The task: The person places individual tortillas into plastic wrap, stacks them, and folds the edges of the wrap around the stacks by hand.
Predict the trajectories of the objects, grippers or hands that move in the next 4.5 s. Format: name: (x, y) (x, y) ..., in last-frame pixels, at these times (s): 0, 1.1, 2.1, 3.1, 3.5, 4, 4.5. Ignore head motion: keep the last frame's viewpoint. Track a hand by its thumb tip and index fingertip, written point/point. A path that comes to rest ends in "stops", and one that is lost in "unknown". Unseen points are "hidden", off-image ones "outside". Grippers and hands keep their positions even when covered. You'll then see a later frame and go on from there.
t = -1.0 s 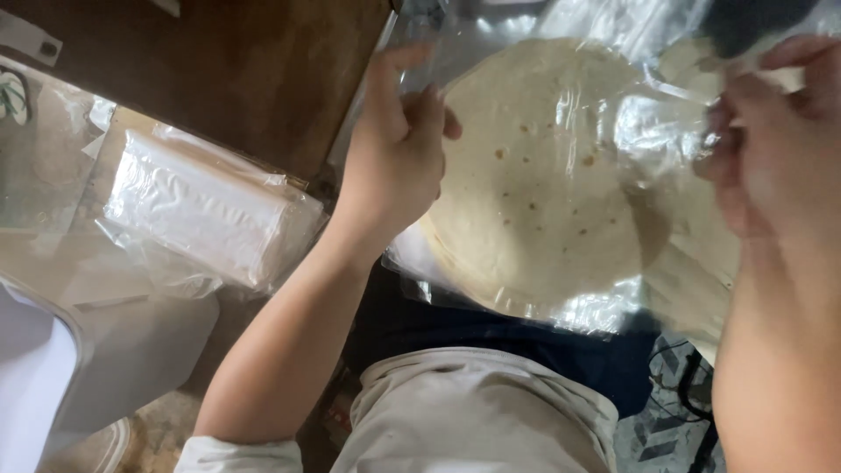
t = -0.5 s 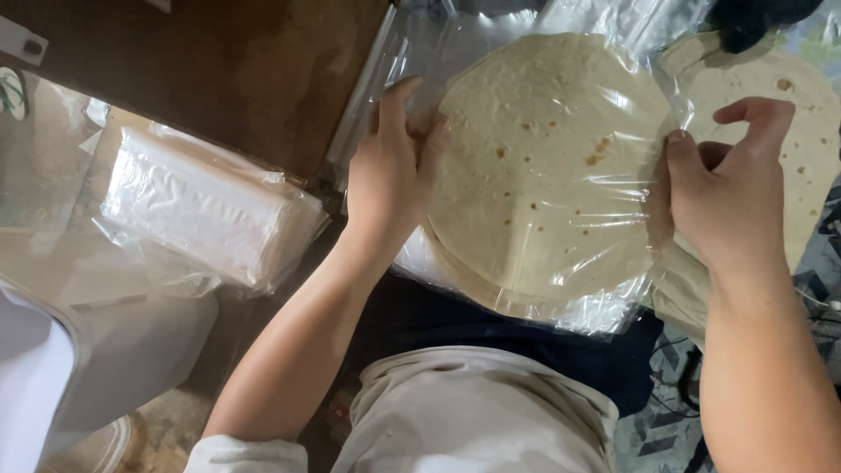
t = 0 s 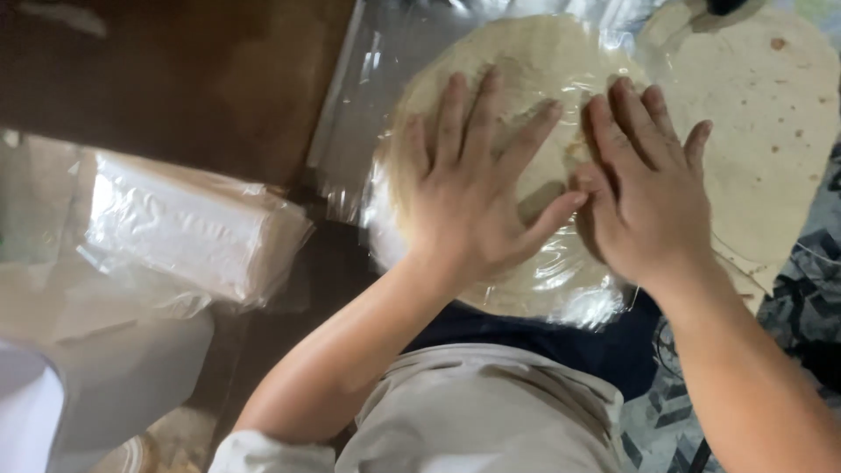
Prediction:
flour tortilla with brown spots: (742, 131) (742, 131) (744, 109) (728, 141) (737, 149) (708, 125) (599, 32)
left hand: (570, 190)/(553, 103) (567, 197)/(539, 107) (565, 199)/(540, 106) (560, 197)/(536, 108) (559, 196)/(536, 105) (728, 420)/(770, 236) (461, 113)/(431, 38)
right hand: (586, 164)/(598, 96) (691, 193)/(700, 200) (714, 191)/(711, 183) (794, 107)/(819, 95) (735, 179)/(738, 157) unknown

